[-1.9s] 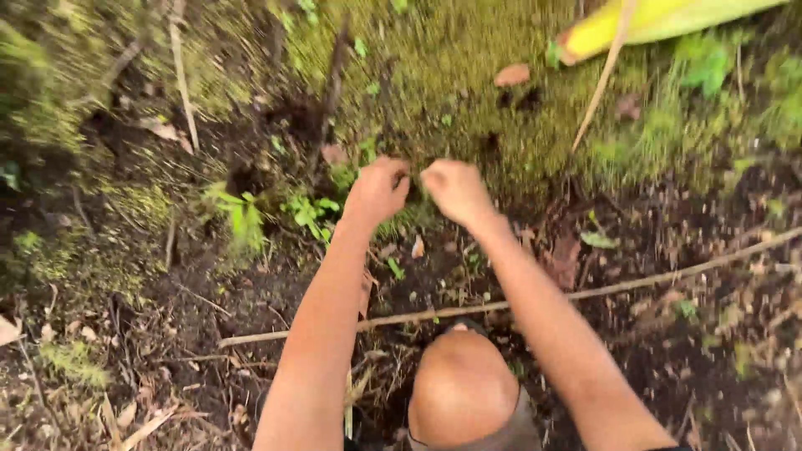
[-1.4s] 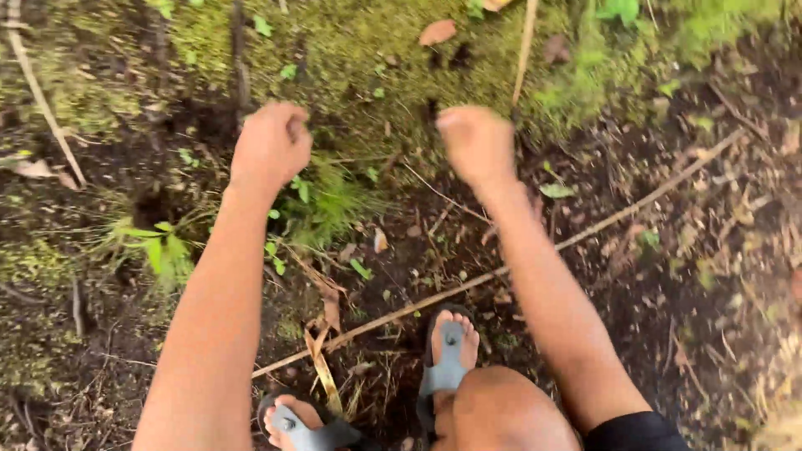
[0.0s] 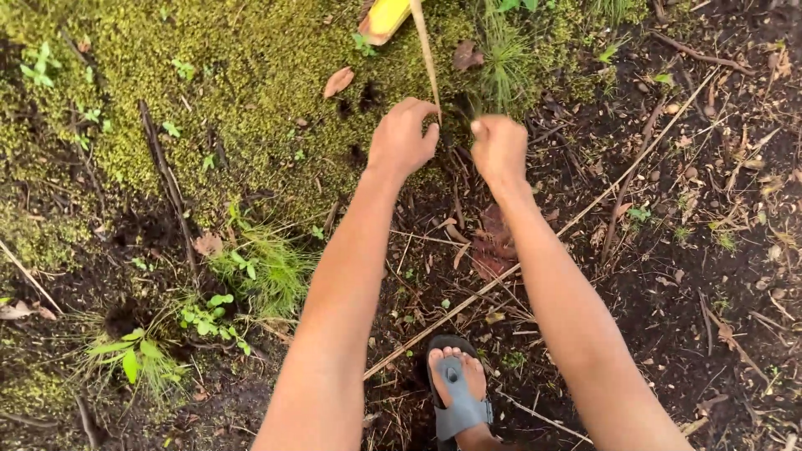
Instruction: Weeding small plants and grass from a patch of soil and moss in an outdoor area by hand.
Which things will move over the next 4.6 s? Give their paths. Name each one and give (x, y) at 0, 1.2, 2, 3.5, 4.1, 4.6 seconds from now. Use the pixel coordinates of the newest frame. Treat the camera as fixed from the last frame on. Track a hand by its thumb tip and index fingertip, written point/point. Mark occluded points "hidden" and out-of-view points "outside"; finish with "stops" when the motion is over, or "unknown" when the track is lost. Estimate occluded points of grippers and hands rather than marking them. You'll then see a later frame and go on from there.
long-bladed grass tuft: (504, 63) (488, 29) (379, 186) hidden hidden hidden
left hand: (433, 126)/(432, 112) (463, 114)/(466, 81) (388, 67)/(389, 43) (450, 53)/(455, 15) (430, 68)/(434, 36) (213, 226)/(221, 204)
right hand: (476, 122)/(477, 134) (502, 72)/(500, 51) (389, 167)/(387, 167) (481, 4)/(478, 5) (464, 59)/(462, 54) (242, 258)/(248, 243)

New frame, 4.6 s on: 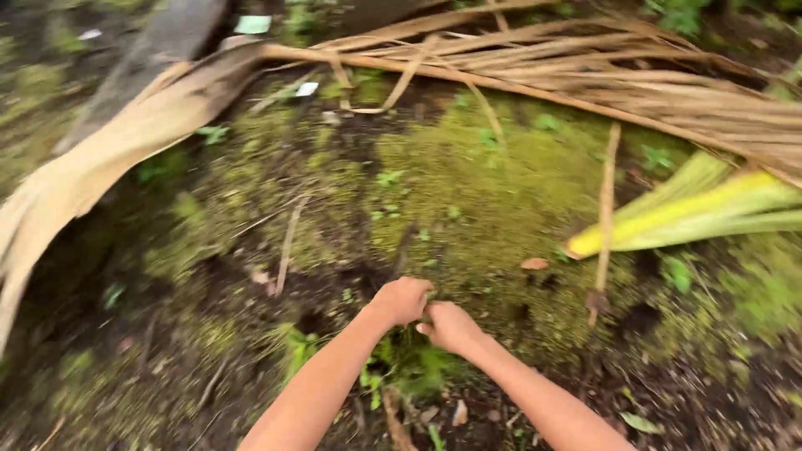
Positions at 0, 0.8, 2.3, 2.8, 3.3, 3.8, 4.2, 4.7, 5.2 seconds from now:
grass tuft with muddy roots: hidden hidden (120, 182) (178, 204) (207, 203) (315, 282) hidden hidden hidden
dark green grass tuft: hidden hidden (151, 145) (151, 145) (151, 145) (151, 145) (151, 145) (172, 152) (176, 184)
left hand: (421, 297)/(429, 289) (316, 284)/(314, 279) (78, 239)/(86, 225) (178, 213)/(178, 199) (177, 193)/(175, 181) (194, 175)/(202, 179) (171, 172)/(169, 164) (149, 182)/(139, 162) (188, 229)/(199, 202)
right hand: (420, 330)/(425, 323) (338, 292)/(341, 285) (145, 233)/(156, 234) (189, 219)/(197, 207) (232, 204)/(236, 201) (265, 268)/(282, 259) (183, 182)/(192, 172) (192, 165)/(197, 172) (217, 208)/(224, 201)

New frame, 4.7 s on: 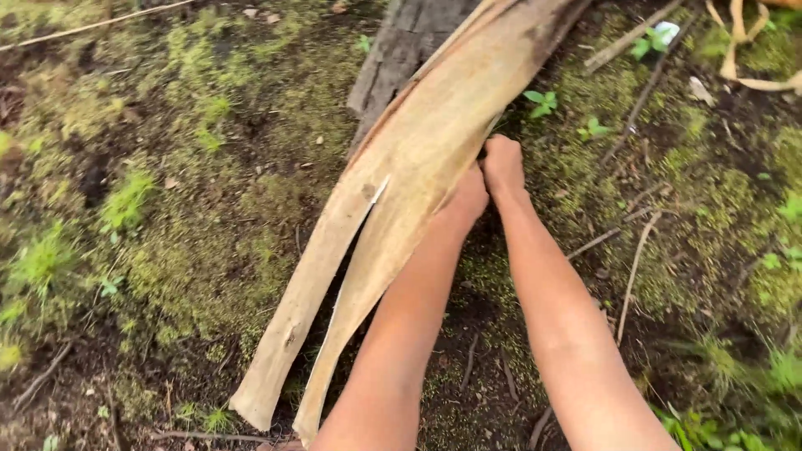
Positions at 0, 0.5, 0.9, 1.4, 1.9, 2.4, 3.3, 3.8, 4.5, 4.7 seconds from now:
dark green grass tuft: (490, 135) (590, 227) hidden hidden hidden hidden hidden hidden hidden hidden
left hand: (444, 167)/(435, 138) (538, 262)/(552, 226) (645, 389)/(619, 310) unknown
right hand: (487, 144)/(484, 152) (586, 243)/(592, 232) (644, 377)/(639, 329) unknown

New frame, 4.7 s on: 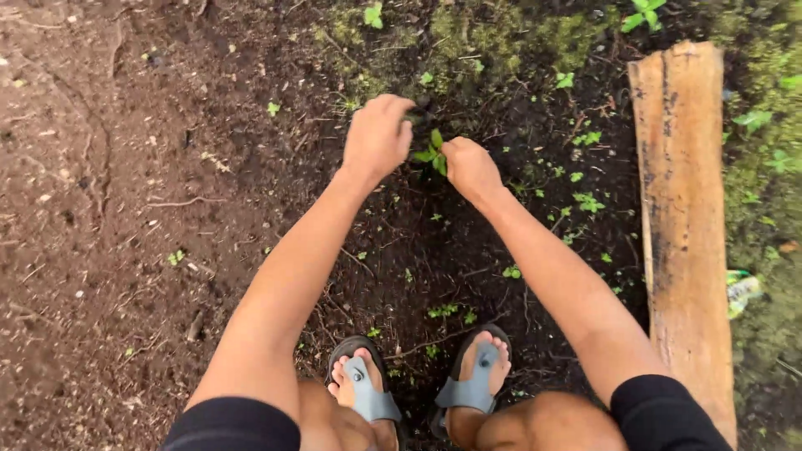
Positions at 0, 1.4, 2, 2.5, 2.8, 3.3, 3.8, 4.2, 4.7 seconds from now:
bright green broad-leaved weed: (432, 154) (420, 97) stops
tiny green seedling: (586, 138) (586, 138) (586, 138) (581, 119) (520, 145) hidden hidden hidden hidden
left hand: (407, 127)/(411, 107) (535, 174)/(550, 155) (534, 136)/(545, 115) (533, 132)/(544, 111) (485, 145)/(498, 113) (510, 171)/(525, 152) (506, 156)/(516, 130) (520, 184)/(532, 167) (534, 191)/(535, 175)
right hand: (448, 158)/(445, 156) (580, 204)/(581, 203) (576, 140)/(585, 131) (564, 134)/(557, 136) (545, 173)/(543, 149) (522, 189)/(517, 179) (564, 167)/(567, 154) (554, 170)/(555, 163) (589, 144)/(593, 126)

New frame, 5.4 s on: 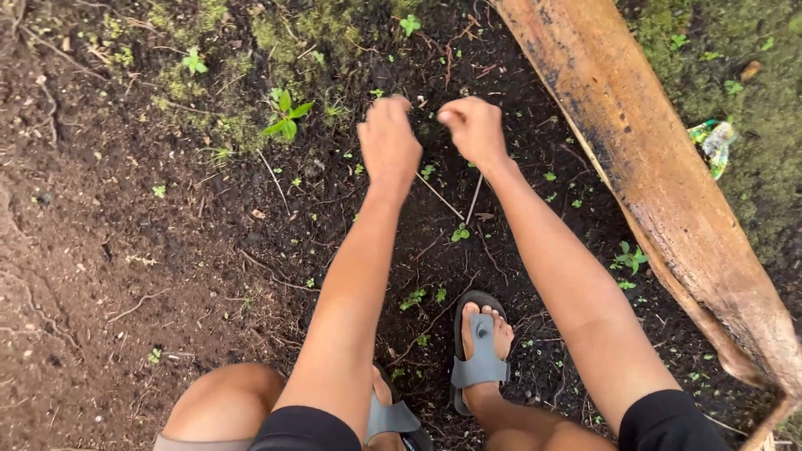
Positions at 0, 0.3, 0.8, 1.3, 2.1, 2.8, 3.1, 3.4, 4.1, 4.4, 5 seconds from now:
dark green rosette weed: (630, 258) (630, 258) (630, 258) (630, 258) (630, 258) (630, 258) (630, 258) (628, 259) (564, 191) (438, 165) hidden
left hand: (402, 123)/(401, 106) (424, 145)/(410, 143) (416, 174)/(418, 169) (347, 138)/(333, 110) (438, 247)/(442, 239) (484, 187)/(484, 178) (597, 265)/(601, 255) (609, 263)/(622, 252) (534, 215)/(544, 198) (384, 230)/(373, 200) unknown
right hand: (447, 114)/(446, 107) (459, 105)/(455, 90) (447, 117)/(448, 111) (410, 105)/(402, 75) (468, 239)/(460, 227) (492, 208)/(494, 198) (618, 268)/(626, 267) (627, 267)/(642, 265) (563, 202)/(561, 198) (411, 218)/(405, 187) unknown

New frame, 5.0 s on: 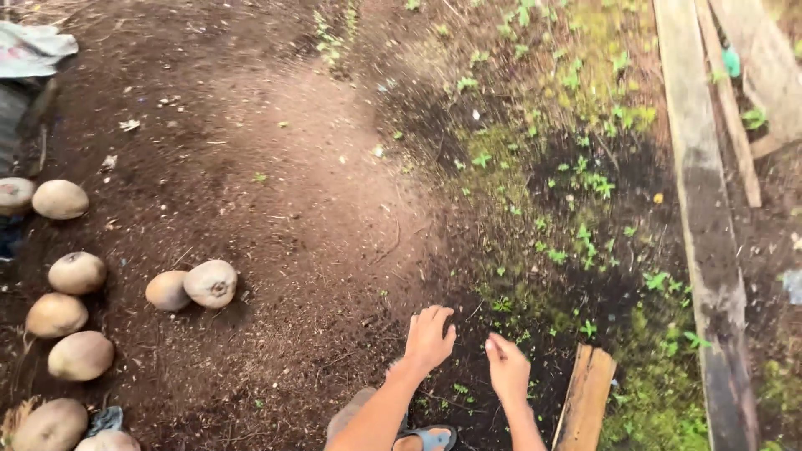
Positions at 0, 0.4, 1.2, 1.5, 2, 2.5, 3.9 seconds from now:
small leafy green weed: hidden hidden hidden hidden outside outside (492, 2)
left hand: (452, 328)/(450, 312) (412, 226)/(410, 211) (418, 30)/(418, 15) outside outside outside outside
right hand: (490, 344)/(494, 334) (473, 225)/(477, 216) (459, 48)/(464, 43) outside outside outside outside/(488, 0)

